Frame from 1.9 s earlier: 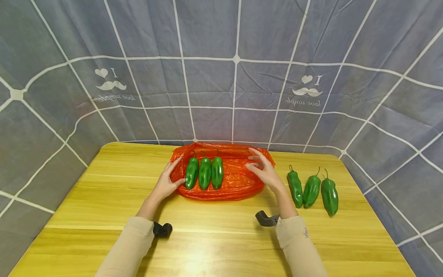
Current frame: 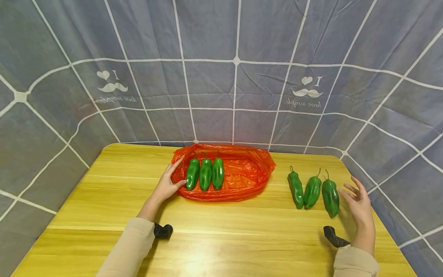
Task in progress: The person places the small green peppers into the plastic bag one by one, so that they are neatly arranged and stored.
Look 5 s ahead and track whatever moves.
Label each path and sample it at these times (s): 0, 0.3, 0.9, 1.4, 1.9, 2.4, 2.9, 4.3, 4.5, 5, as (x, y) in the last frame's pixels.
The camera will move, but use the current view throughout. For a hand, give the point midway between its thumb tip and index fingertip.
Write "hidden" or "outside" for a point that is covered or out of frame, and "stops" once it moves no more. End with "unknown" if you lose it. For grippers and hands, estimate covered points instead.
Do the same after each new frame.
green pepper: (330, 197) (330, 197) (330, 197) (330, 197) (330, 197) (331, 197) (332, 187) (267, 173) (261, 173) (246, 174)
right hand: (344, 183) (341, 186) (333, 188) (329, 189) (329, 190) (330, 189) (332, 181) (265, 166) (257, 166) (241, 168)

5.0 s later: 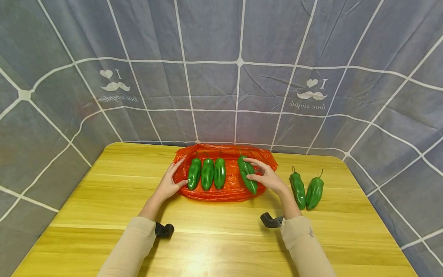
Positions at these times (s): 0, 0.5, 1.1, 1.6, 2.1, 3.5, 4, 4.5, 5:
green pepper: (248, 175) (240, 178) (236, 176) (232, 175) stops
right hand: (243, 168) (235, 171) (231, 169) (228, 167) (227, 168) (236, 162) (255, 158) (280, 158) (304, 165)

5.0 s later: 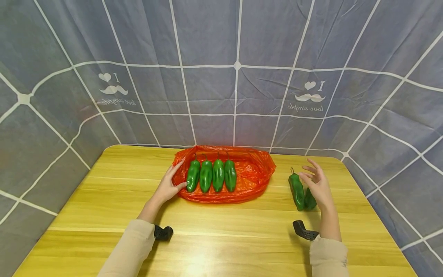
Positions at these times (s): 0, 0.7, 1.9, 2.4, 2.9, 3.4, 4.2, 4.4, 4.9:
green pepper: (310, 199) (310, 199) (313, 194) (313, 195) (316, 194) (314, 184) (284, 176) (276, 176) (257, 177)
right hand: (302, 166) (325, 181) (312, 187) (310, 188) (315, 187) (312, 177) (281, 171) (272, 170) (252, 172)

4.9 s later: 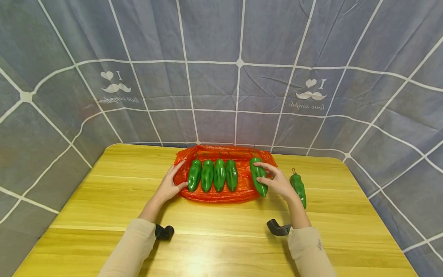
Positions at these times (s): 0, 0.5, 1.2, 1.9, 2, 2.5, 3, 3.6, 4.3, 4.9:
green pepper: (259, 177) (249, 178) (247, 175) (244, 174) stops
right hand: (254, 171) (243, 173) (241, 171) (238, 168) (238, 169) (237, 170) (236, 170) (255, 160) (296, 169) (297, 182)

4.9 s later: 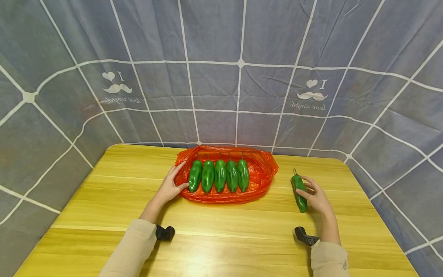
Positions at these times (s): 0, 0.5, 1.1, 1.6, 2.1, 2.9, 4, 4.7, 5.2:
slender green pepper: (299, 193) (299, 193) (298, 193) (296, 188) (291, 182) (264, 178) (254, 172) stops
right hand: (298, 183) (294, 185) (293, 185) (295, 179) (290, 173) (259, 171) (249, 162) (249, 163) (248, 167)

